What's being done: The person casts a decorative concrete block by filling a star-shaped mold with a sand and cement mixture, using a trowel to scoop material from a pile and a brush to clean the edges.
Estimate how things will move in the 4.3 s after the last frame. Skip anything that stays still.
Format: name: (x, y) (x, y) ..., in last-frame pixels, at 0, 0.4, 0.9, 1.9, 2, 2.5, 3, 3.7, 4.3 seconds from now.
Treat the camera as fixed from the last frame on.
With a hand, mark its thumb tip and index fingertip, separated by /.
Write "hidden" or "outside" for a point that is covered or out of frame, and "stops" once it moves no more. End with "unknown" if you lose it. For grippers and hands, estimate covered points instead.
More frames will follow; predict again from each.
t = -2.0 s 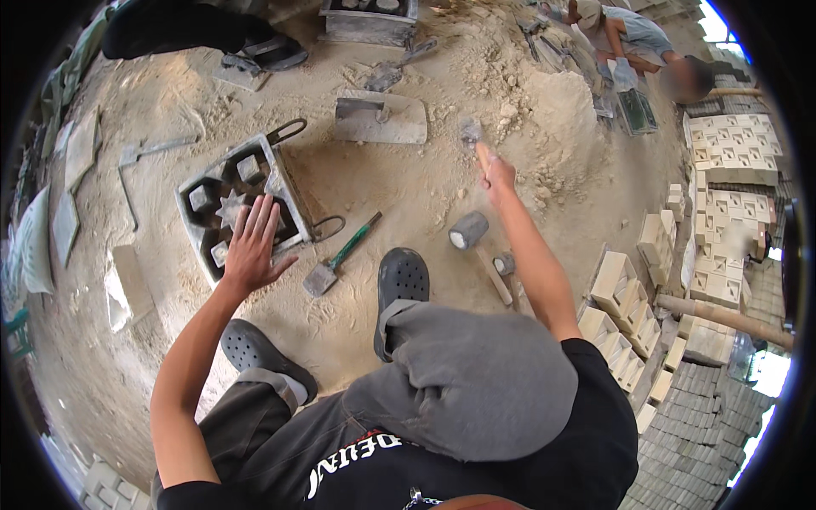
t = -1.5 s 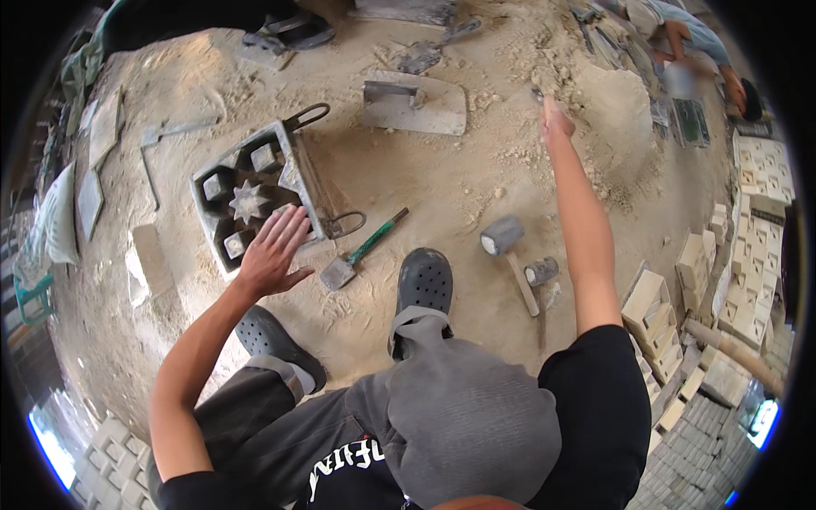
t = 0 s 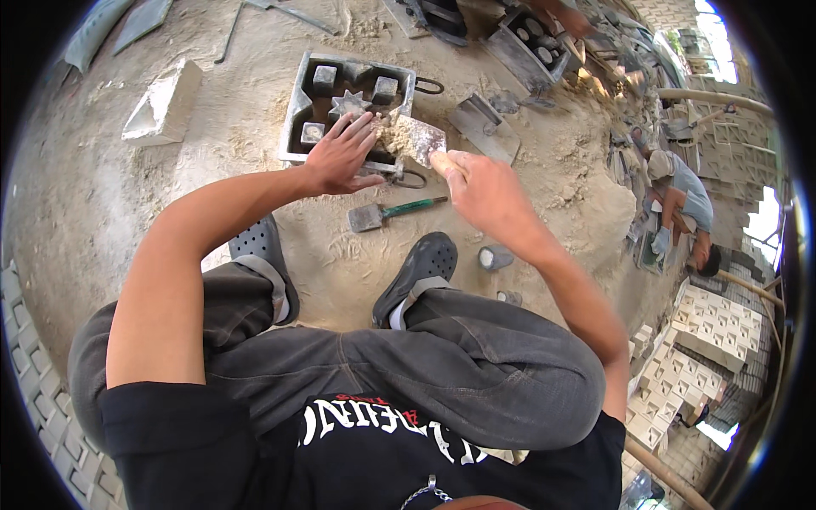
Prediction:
wooden-handled trowel: (431, 152) (438, 143) (513, 180) (566, 256) (565, 255) (554, 241) (464, 153) (384, 122) (398, 86)
left hand: (383, 181)/(374, 128) (396, 177)/(393, 126) (350, 188)/(373, 148) (405, 170)/(356, 146) (407, 169)/(358, 145) (346, 184)/(374, 129) (305, 179)/(294, 112) (319, 156)/(291, 101) (329, 83)/(312, 50)
right hand: (449, 169)/(448, 162) (455, 156)/(457, 154) (530, 197)/(526, 190) (573, 257)/(567, 260) (572, 253)/(566, 255) (551, 259)/(556, 252) (484, 194)/(487, 170) (422, 167)/(414, 139) (418, 130)/(410, 94)

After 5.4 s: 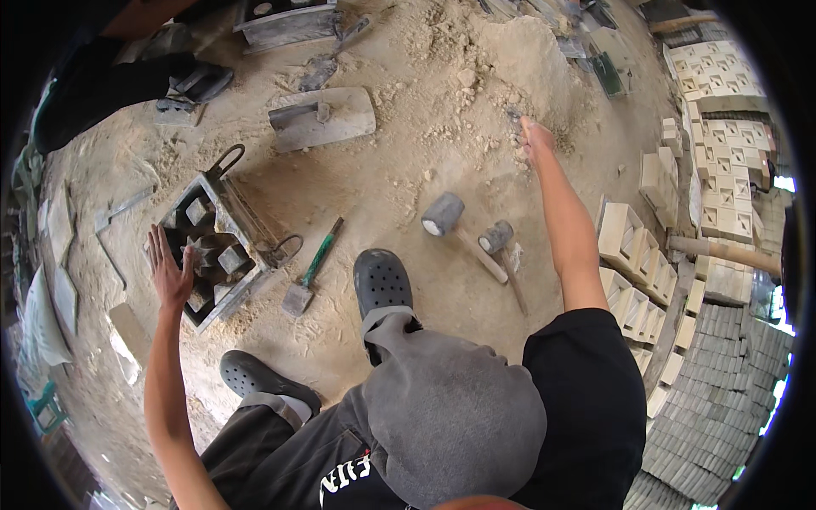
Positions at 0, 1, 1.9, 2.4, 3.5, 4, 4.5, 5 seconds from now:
wooden-handled trowel: (519, 125) (321, 161) (186, 207) (180, 209) (178, 205) (176, 193) (170, 230) (186, 278)
left hand: (188, 247)/(159, 225) (134, 250)/(148, 232) (138, 240)/(158, 219) (141, 243)/(161, 224) (179, 258)/(172, 254) (162, 253)/(154, 238) (163, 263)/(161, 255) (157, 273)/(157, 269)
right hand: (524, 118)/(524, 129) (353, 191)/(340, 172) (155, 221)/(161, 216) (145, 217)/(159, 212) (147, 220)/(162, 217) (163, 221)/(158, 213) (176, 260)/(161, 255) (200, 324)/(185, 307)

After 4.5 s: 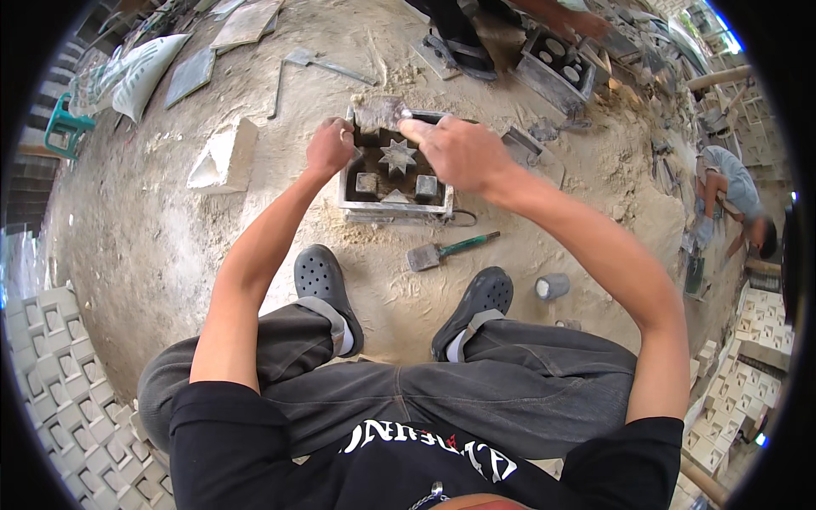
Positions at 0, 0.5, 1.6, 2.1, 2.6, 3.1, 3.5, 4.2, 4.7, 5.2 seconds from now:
wooden-handled trowel: (400, 121) (363, 162) (567, 246) (544, 235) stops
left hand: (348, 134)/(348, 127) (316, 136)/(315, 134) (358, 153)/(359, 152) (365, 140)/(361, 136) (379, 154)/(392, 128) (378, 126)/(369, 97) (373, 148)/(388, 122) (265, 322)/(264, 317) (266, 274)/(264, 267) (263, 186)/(265, 170)
right hand: (435, 143)/(415, 127) (369, 199)/(371, 176) (584, 260)/(588, 254) (544, 266)/(548, 262) (537, 272)/(547, 266) (539, 269)/(554, 259) (544, 300)/(554, 291) (564, 387)/(568, 378) (542, 371)/(546, 363) (543, 346)/(541, 337)

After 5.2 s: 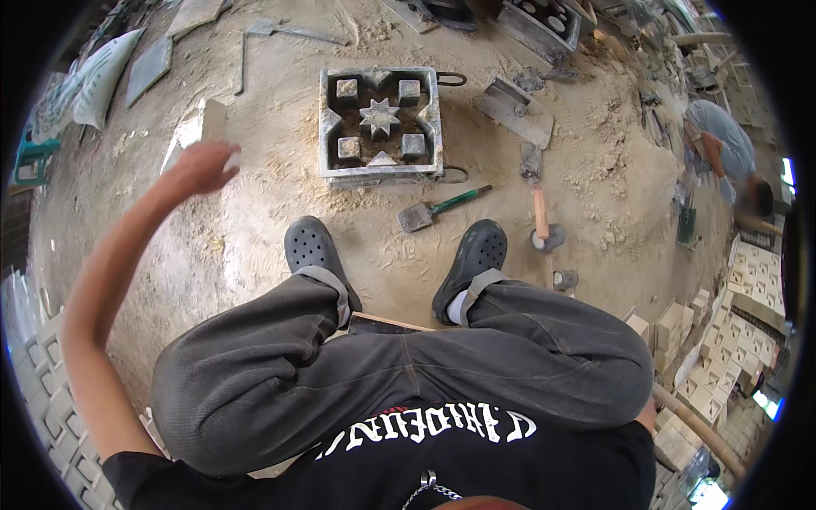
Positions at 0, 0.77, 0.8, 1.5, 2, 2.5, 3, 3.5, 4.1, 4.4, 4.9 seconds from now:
green-handled tamping tool: (441, 208) (442, 212) (441, 213) (398, 199) (427, 146) (422, 149) (433, 145) (429, 143) (410, 139) (406, 136) (402, 132)
left hand: (235, 169)/(234, 152) (363, 196)/(392, 155) (363, 196)/(392, 155) (363, 187)/(345, 119) (385, 163)/(311, 127) stops
right hand: (540, 297)/(537, 288) (481, 212)/(478, 197) (481, 215)/(479, 200) (419, 147)/(423, 183) (413, 124)/(413, 149) (402, 130)/(404, 153) (409, 124)/(419, 152) (433, 94)/(429, 132) (403, 102)/(398, 127) (408, 91)/(405, 126) (393, 99)/(400, 126)

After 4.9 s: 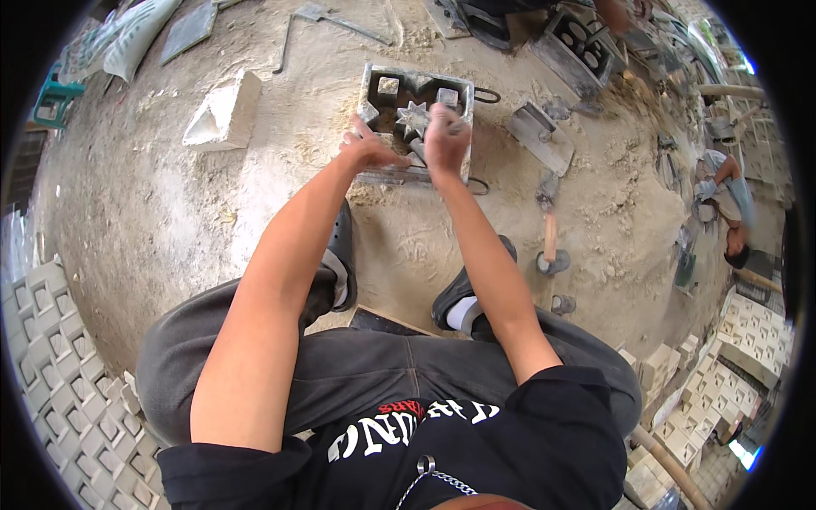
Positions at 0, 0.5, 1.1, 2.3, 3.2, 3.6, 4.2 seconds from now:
green-handled tamping tool: (444, 135) (435, 132) (442, 133) (501, 131) (483, 130) (490, 141) (487, 133)
left hand: (410, 166)/(346, 118) (410, 167)/(346, 119) (411, 167)/(348, 119) (415, 151)/(359, 114) (419, 176)/(440, 150) stops
right hand: (437, 104)/(438, 130) (430, 106)/(432, 133) (430, 102)/(431, 127) (524, 94)/(507, 121) (474, 103)/(469, 134) (484, 111)/(478, 142) (481, 112)/(473, 139)

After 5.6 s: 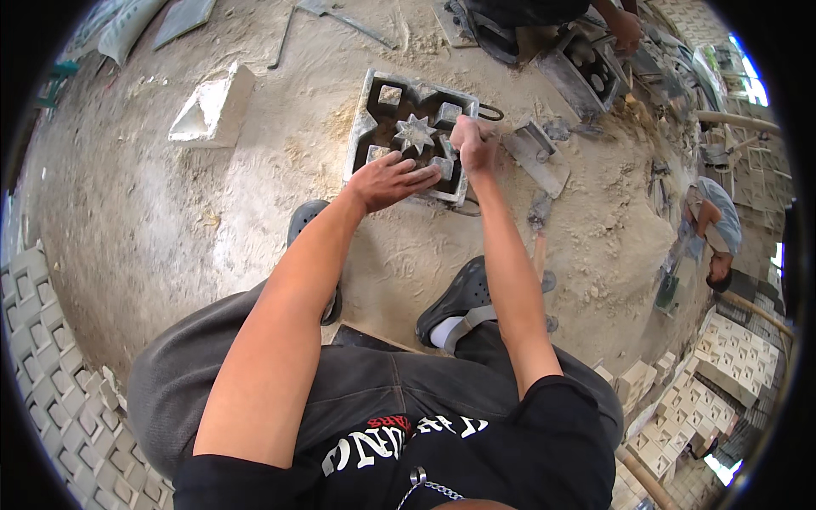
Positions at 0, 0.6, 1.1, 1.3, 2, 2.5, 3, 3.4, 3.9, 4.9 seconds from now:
green-handled tamping tool: (472, 138) (472, 135) (463, 132) (465, 130) (468, 137) (469, 132) (466, 141) (463, 135) (462, 142) (453, 147)

